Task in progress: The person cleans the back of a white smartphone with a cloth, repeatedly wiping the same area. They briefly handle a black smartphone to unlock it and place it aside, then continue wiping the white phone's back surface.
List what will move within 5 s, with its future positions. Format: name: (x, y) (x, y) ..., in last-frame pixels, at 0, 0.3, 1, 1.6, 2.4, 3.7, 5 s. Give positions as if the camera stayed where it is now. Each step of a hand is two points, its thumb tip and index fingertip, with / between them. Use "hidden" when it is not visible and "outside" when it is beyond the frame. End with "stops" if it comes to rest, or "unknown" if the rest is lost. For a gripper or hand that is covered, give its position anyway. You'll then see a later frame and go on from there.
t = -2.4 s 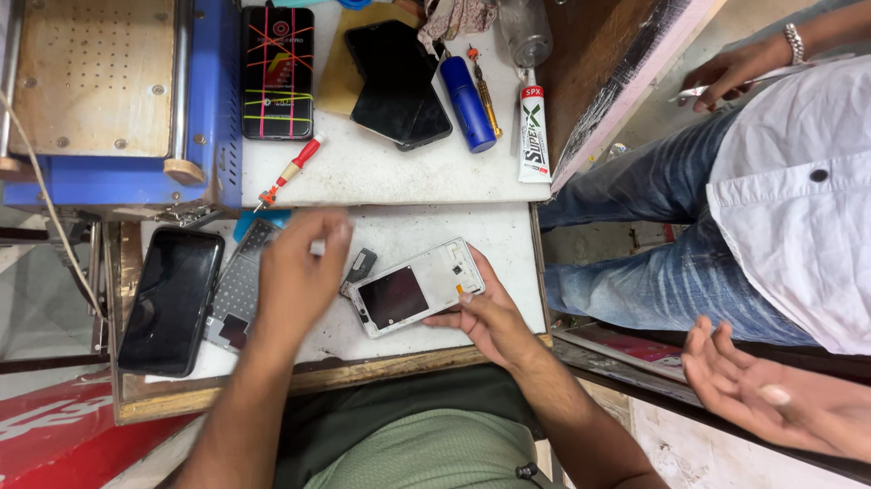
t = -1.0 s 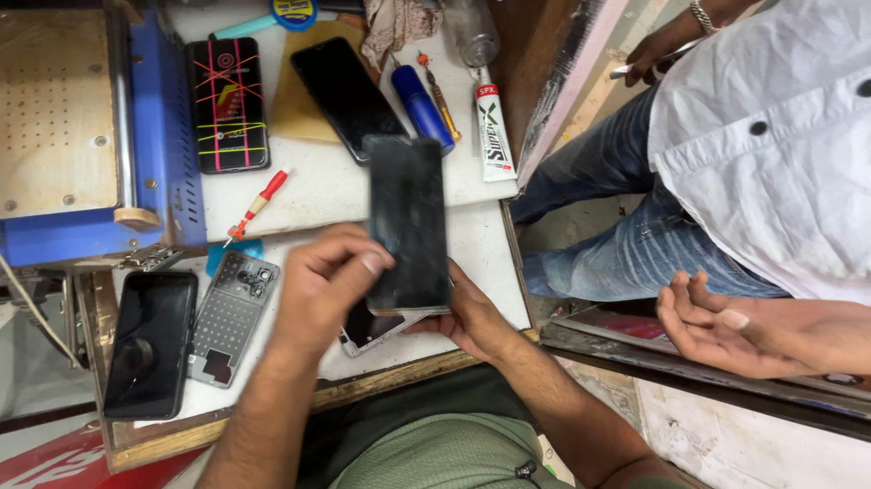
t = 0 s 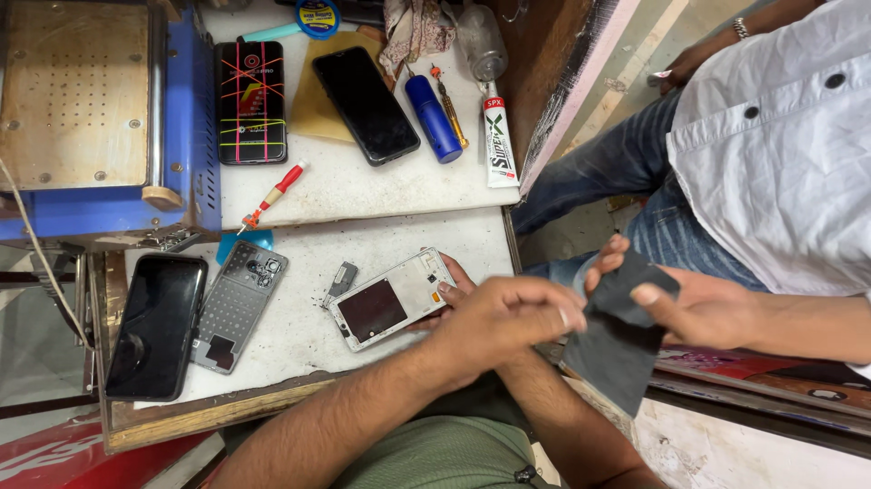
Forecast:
white smartphone body: (395, 299) (405, 299) (458, 262) (426, 275) (421, 284) (415, 295) (420, 303)
left hand: (565, 317)/(580, 318) (380, 254)/(390, 237) (299, 348)/(294, 344) (316, 389)/(305, 388) (300, 364)/(297, 349) (400, 239)/(394, 226) (404, 241)/(401, 230)
right hand: (450, 285)/(436, 254) (450, 283)/(432, 256) (488, 213)/(443, 208) (453, 213)/(409, 198) (431, 224)/(388, 214) (421, 243)/(384, 257) (425, 244)/(389, 259)

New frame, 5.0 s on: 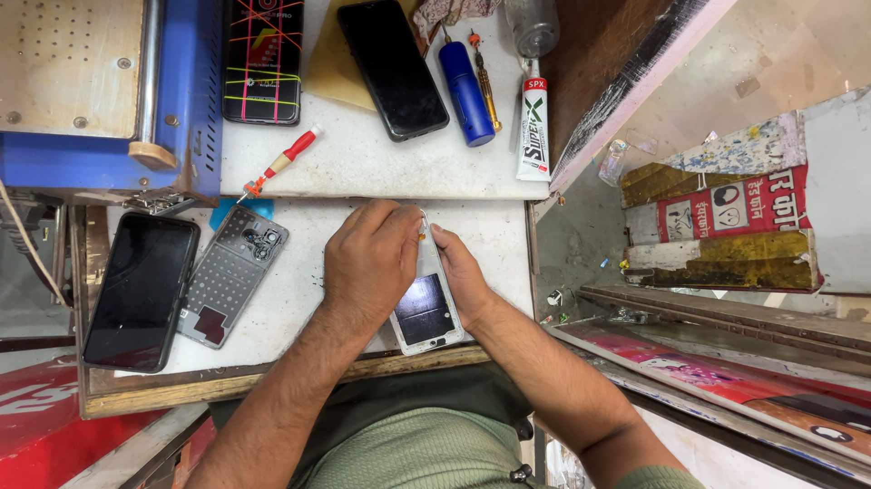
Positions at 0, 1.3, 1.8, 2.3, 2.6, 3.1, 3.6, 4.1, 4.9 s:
white smartphone body: (423, 288) (427, 279) (426, 277) (422, 270) (418, 261) (424, 252) (417, 257) (422, 286) (425, 268)
patterned cloth: (455, 11) (455, 11) (455, 11) (455, 11) (455, 11) (455, 11) outside (431, 254) (427, 236)
left hand: (416, 225)/(414, 213) (412, 216)/(409, 208) (408, 220)/(405, 211) (151, 210)/(124, 211) (340, 305)/(320, 276) (406, 181)/(391, 145) outside (432, 247)/(434, 226) (421, 224)/(428, 206)
right hand: (435, 227)/(396, 238) (435, 223)/(400, 239) (431, 218)/(394, 227) (442, 211)/(393, 193) (447, 205)/(399, 185) (457, 188)/(409, 166) (446, 181)/(389, 166) (437, 203)/(388, 185) (442, 187)/(389, 168)

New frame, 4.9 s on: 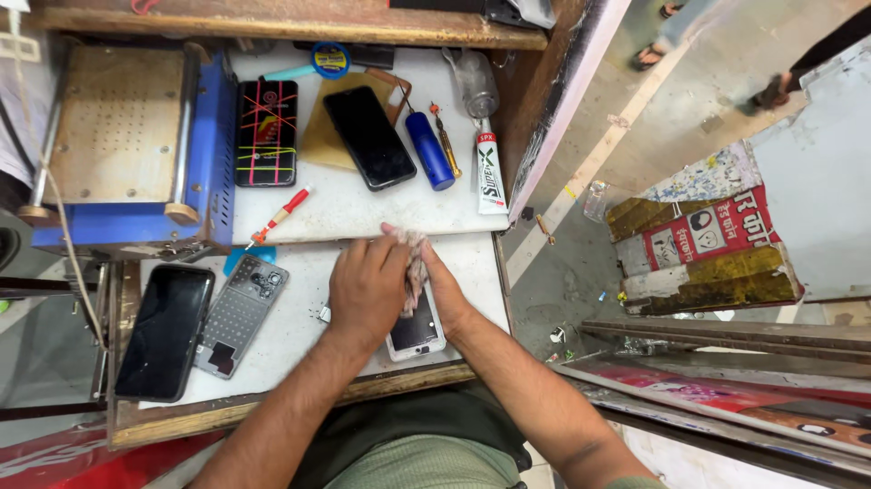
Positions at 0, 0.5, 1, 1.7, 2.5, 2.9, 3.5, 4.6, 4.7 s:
white smartphone body: (414, 302) (407, 291) (357, 309) (336, 349) (348, 342) (358, 352) (387, 284) (409, 297) (409, 297)
patterned cloth: (408, 269) (229, 308) (218, 324) (218, 324) (218, 324) (218, 324) (267, 306) (218, 298) (218, 298)
smartphone in black case: (165, 331) (165, 331) (165, 331) (165, 331) (165, 331) (165, 331) (165, 331) (168, 359) (220, 338)
glossy black smartphone: (369, 137) (369, 137) (369, 137) (360, 127) (388, 157) stops
blue needle-tip bottle: (429, 151) (429, 151) (429, 151) (429, 151) (441, 153) (449, 144) stops
left hand: (404, 260)/(408, 244) (238, 329)/(239, 306) (351, 330)/(353, 312) (321, 357)/(325, 350) (329, 336)/(341, 330) (342, 352)/(346, 352) (261, 331)/(254, 309) (212, 359)/(138, 330) (246, 344)/(203, 312)
right hand: (421, 229)/(376, 217) (432, 234)/(395, 218) (421, 209)/(391, 211) (354, 162)/(377, 106) (387, 170)/(419, 109) (376, 321)/(354, 308) (413, 279)/(401, 279) (374, 344)/(355, 325) (344, 329)/(313, 307)

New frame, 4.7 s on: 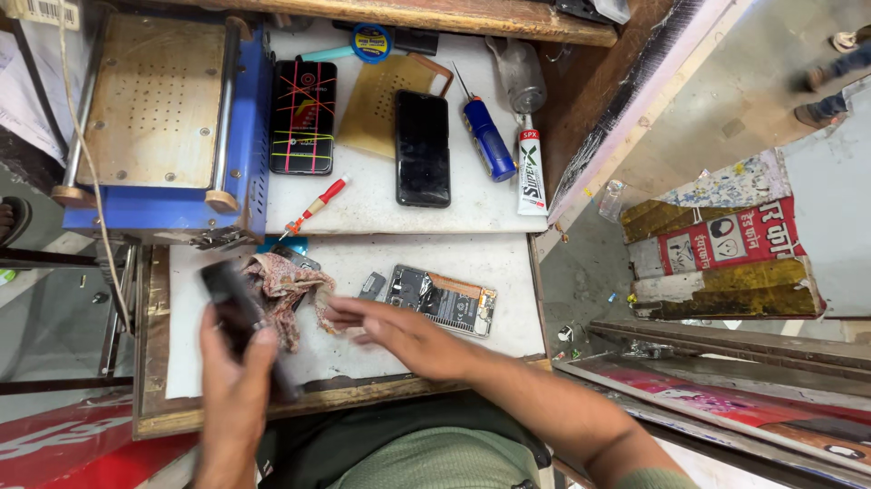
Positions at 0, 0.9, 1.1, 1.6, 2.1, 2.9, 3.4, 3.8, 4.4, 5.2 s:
smartphone in black case: (248, 329) (345, 264) (339, 267) (331, 280) (306, 325) (300, 312) (318, 316) (342, 322) (319, 314) (315, 298)
left hand: (269, 333)/(224, 297) (297, 329)/(282, 301) (272, 337)/(257, 316) (335, 339)/(298, 284) (282, 355)/(289, 308) (316, 370)/(281, 304) (329, 372)/(302, 306) (340, 379)/(319, 313) (324, 375)/(301, 308) (319, 365)/(302, 291)
right hand: (371, 325)/(338, 300) (386, 244)/(322, 260) (380, 251)/(319, 262) (367, 262)/(312, 286) (339, 325)/(312, 302) (356, 350)/(331, 272) (353, 320)/(335, 255) (366, 287)/(353, 250) (345, 333)/(325, 268) (365, 345)/(335, 265)

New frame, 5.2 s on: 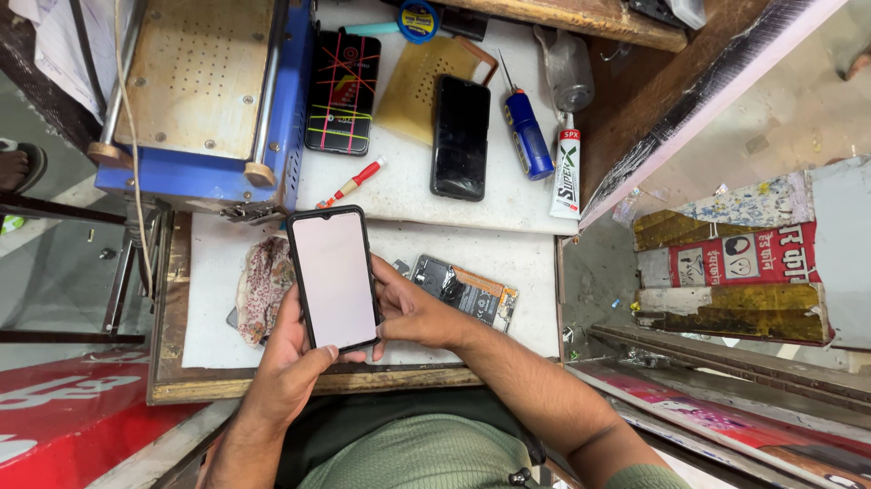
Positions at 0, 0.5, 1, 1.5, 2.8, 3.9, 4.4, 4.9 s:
smartphone in black case: (335, 280) (338, 277) (336, 279) (335, 284) (335, 286) (273, 320) (201, 336) (231, 326)
left hand: (332, 347)/(319, 271) (332, 343)/(320, 270) (334, 347)/(326, 273) (323, 332)/(323, 275) (297, 314)/(276, 281) (314, 352)/(234, 294) (205, 359)/(156, 326) (169, 375)/(130, 350)
right hand: (379, 331)/(354, 247) (377, 330)/(355, 245) (376, 331)/(358, 247) (370, 332)/(355, 250) (378, 329)/(355, 250) (364, 336)/(320, 291) (413, 298)/(392, 261) (485, 303)/(475, 270)

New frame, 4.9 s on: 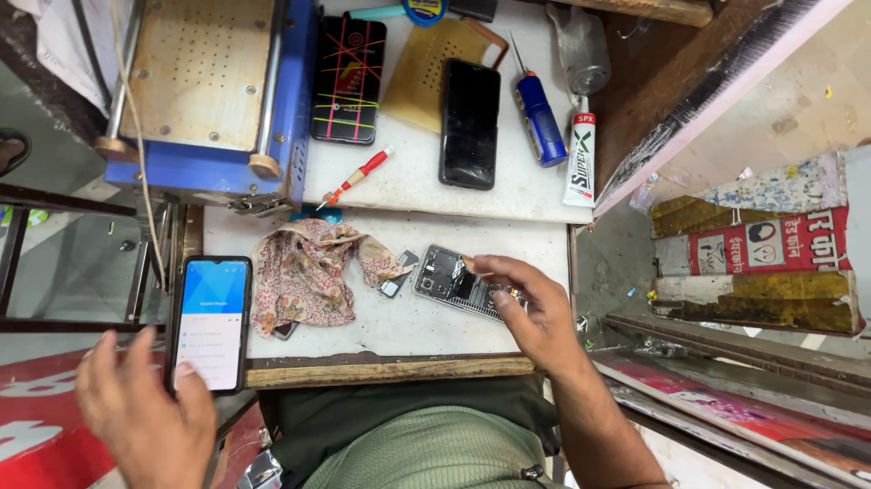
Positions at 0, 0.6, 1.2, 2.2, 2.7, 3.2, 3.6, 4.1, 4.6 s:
white smartphone body: (467, 284) (467, 284) (461, 279) (463, 249) (469, 238) (475, 240) (481, 245) (463, 254) (460, 253)
patterned cloth: (310, 274) (310, 274) (282, 333) (367, 265) (519, 301) (483, 294) (368, 256) (368, 256) (438, 217)
left hand: (185, 364)/(148, 340) (340, 290)/(311, 245) (245, 307)/(224, 327) (325, 273)/(331, 243) (496, 310)/(504, 292) (466, 313)/(467, 294) (314, 288)/(287, 259) (376, 266)/(343, 218) (419, 237)/(423, 224)
right hand: (496, 293)/(485, 260) outside/(582, 462) (453, 310)/(459, 265) (514, 218)/(439, 214) (510, 214)/(445, 207) (511, 230)/(452, 208) (519, 231)/(459, 203) (510, 222)/(438, 214) (477, 236)/(444, 215)

